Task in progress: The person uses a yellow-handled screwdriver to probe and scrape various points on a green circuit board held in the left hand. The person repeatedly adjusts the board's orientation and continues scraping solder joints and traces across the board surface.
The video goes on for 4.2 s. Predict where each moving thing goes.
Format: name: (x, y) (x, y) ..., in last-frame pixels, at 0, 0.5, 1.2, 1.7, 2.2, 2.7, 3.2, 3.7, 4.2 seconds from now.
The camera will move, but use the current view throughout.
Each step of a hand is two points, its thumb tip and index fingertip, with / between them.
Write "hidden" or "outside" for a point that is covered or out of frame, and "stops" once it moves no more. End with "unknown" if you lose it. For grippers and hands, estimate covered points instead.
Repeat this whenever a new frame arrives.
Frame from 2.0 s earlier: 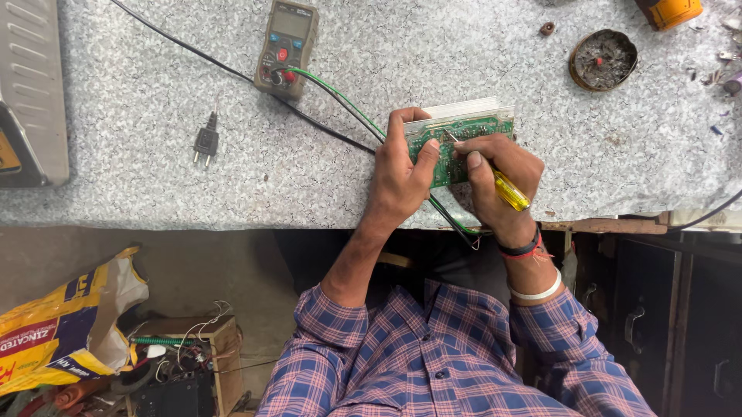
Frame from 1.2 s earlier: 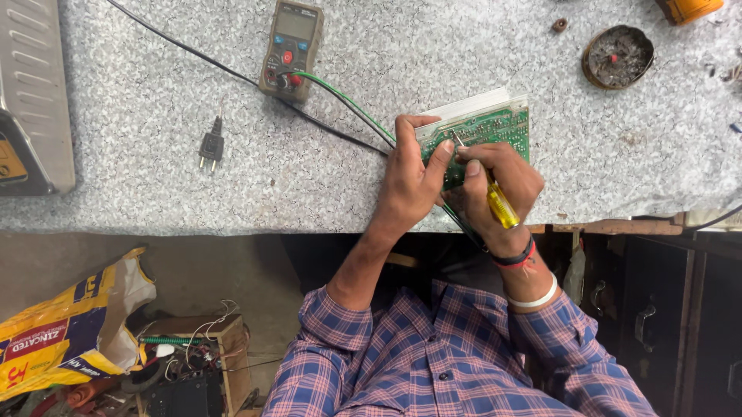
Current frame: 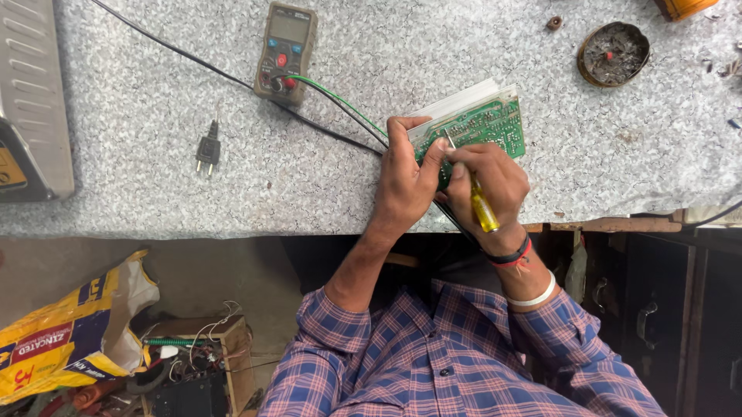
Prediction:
yellow-handled screwdriver: (475, 190) (476, 188) (489, 181) (489, 181) (485, 179) (497, 171) (503, 171) (474, 193) (477, 193)
left hand: (441, 140)/(423, 120) (444, 140)/(423, 121) (446, 138)/(424, 122) (445, 140)/(423, 121) (440, 140)/(421, 123) (454, 134)/(425, 130) (422, 126)/(425, 126) (420, 130)/(422, 123) (421, 132)/(420, 123)
right hand: (460, 162)/(455, 155) (461, 159)/(457, 154) (474, 151)/(466, 143) (473, 152)/(465, 144) (471, 155)/(464, 146) (476, 150)/(479, 135) (485, 147)/(485, 128) (452, 167)/(448, 157) (454, 165)/(449, 156)

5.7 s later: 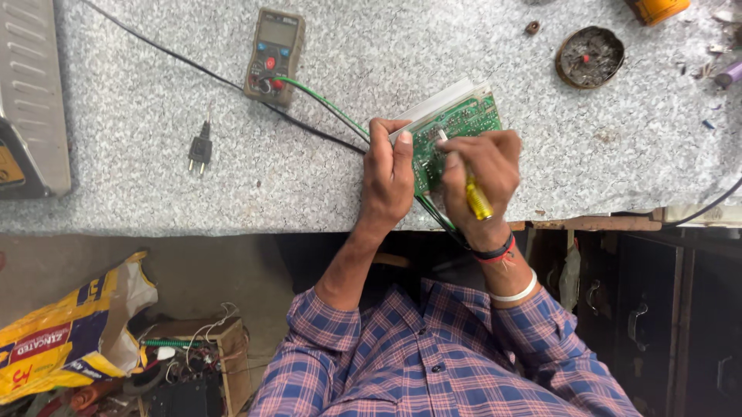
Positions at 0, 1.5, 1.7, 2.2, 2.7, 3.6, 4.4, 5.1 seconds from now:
green circuit board: (452, 134) (452, 136) (452, 137) (451, 136) (452, 137) (451, 138) (452, 151) (428, 142)
yellow-handled screwdriver: (468, 182) (468, 182) (469, 182) (465, 183) (455, 189) (463, 187) (509, 158) (454, 152)
left hand: (403, 134)/(404, 128) (408, 131)/(408, 127) (409, 132)/(409, 126) (407, 130)/(406, 122) (408, 132)/(407, 123) (406, 132)/(405, 125) (428, 139)/(412, 136) (410, 134)/(400, 126)
right hand: (452, 156)/(443, 146) (450, 157)/(443, 147) (451, 155)/(442, 147) (449, 157)/(440, 147) (438, 166)/(430, 156) (444, 159)/(437, 149) (489, 142)/(510, 114) (437, 141)/(449, 110)

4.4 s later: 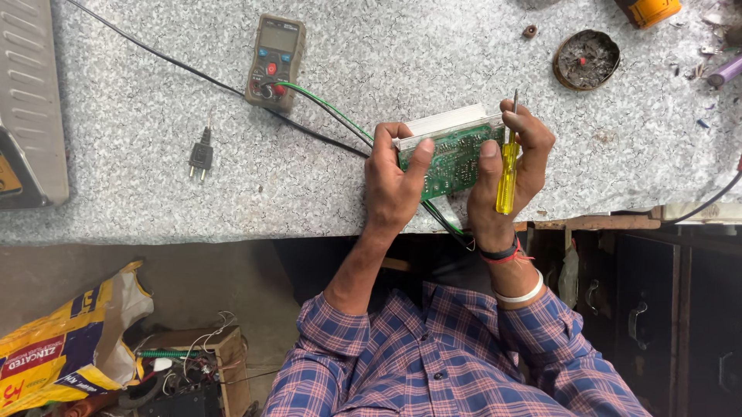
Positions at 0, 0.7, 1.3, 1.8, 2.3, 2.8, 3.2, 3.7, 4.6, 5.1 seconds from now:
green circuit board: (452, 154) (427, 145) (418, 132) (429, 116) (420, 142) (400, 139) (400, 137) (406, 141) (418, 142) (421, 139)
yellow-handled screwdriver: (509, 160) (454, 155) (470, 164) (488, 152) (475, 153) (452, 156) (450, 155) (459, 155) (471, 155) (474, 151)
left hand: (428, 142)/(412, 140) (410, 138)/(399, 130) (405, 137)/(372, 106) (405, 140)/(369, 102) (402, 140)/(386, 108) (385, 140)/(366, 111) (386, 139)/(363, 108) (393, 139)/(372, 109) (405, 140)/(383, 108) (410, 138)/(387, 106)
right hand: (489, 144)/(508, 116) (437, 144)/(448, 113) (452, 137)/(458, 124) (472, 131)/(482, 109) (458, 132)/(462, 113) (435, 134)/(444, 116) (432, 135)/(442, 116) (441, 135)/(449, 115) (452, 135)/(458, 114) (456, 133)/(460, 113)

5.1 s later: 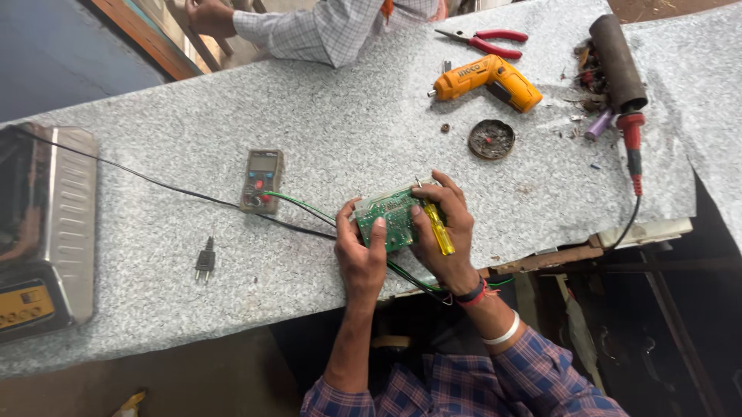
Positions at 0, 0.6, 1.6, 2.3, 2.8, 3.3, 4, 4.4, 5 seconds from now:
green circuit board: (390, 219) (390, 219) (389, 220) (388, 221) (388, 220) (386, 220) (381, 207) (389, 221) (393, 218)
yellow-handled screwdriver: (435, 220) (436, 220) (436, 221) (436, 222) (436, 222) (433, 221) (436, 223) (439, 226) (462, 224)
left hand: (381, 220)/(359, 198) (381, 219)/(360, 199) (380, 219)/(359, 200) (380, 221)/(359, 200) (380, 222)/(358, 200) (379, 221)/(357, 200) (367, 229)/(311, 203) (369, 238)/(352, 214) (397, 234)/(331, 193)
right hand: (416, 208)/(415, 193) (416, 208)/(418, 190) (414, 211)/(416, 195) (415, 210)/(416, 194) (415, 210)/(416, 194) (414, 210)/(416, 194) (415, 209)/(417, 194) (417, 205)/(414, 197) (434, 202)/(432, 201)

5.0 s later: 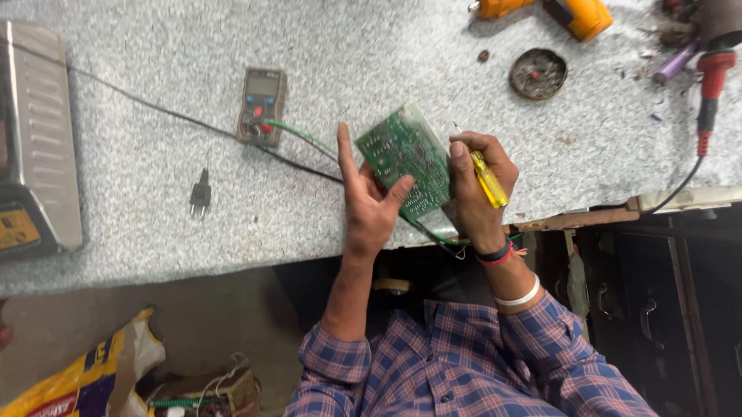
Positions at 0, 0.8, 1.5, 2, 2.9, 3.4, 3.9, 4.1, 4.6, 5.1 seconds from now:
green circuit board: (408, 160) (420, 166) (416, 172) stops
yellow-handled screwdriver: (483, 173) (511, 170) (512, 168) (514, 170) (512, 173) (509, 174) stops
left hand: (411, 179)/(340, 127) (418, 183)/(391, 130) (414, 192)/(395, 140) (414, 193)/(392, 138) stops
right hand: (456, 145)/(454, 144) (527, 144)/(481, 164) (480, 152)/(464, 164) (484, 151)/(468, 171) (476, 156)/(467, 175) (473, 160)/(463, 173) stops

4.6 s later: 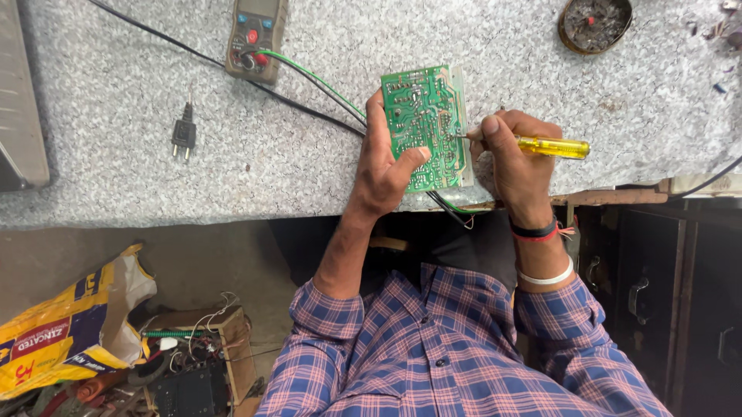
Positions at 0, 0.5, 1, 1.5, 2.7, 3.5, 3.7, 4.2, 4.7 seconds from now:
green circuit board: (427, 129) (425, 128) (425, 127) (421, 125) (414, 107) (412, 116) (410, 118) (407, 119) (405, 121)
yellow-handled screwdriver: (527, 144) (526, 143) (524, 141) (517, 136) (505, 109) (500, 118) (500, 121) (497, 119) (492, 128)
left hand: (422, 152)/(400, 86) (421, 149)/(400, 87) (422, 148)/(399, 84) (420, 144)/(398, 84) (414, 123)/(397, 68) (409, 134)/(393, 74) (409, 136)/(389, 77) (407, 136)/(393, 77) (405, 140)/(386, 82)
right hand: (487, 120)/(476, 135) (487, 118)/(475, 134) (488, 118)/(474, 135) (482, 113)/(471, 137) (470, 89)/(457, 110) (465, 98)/(451, 119) (463, 101)/(451, 121) (461, 100)/(450, 121) (458, 107)/(446, 125)

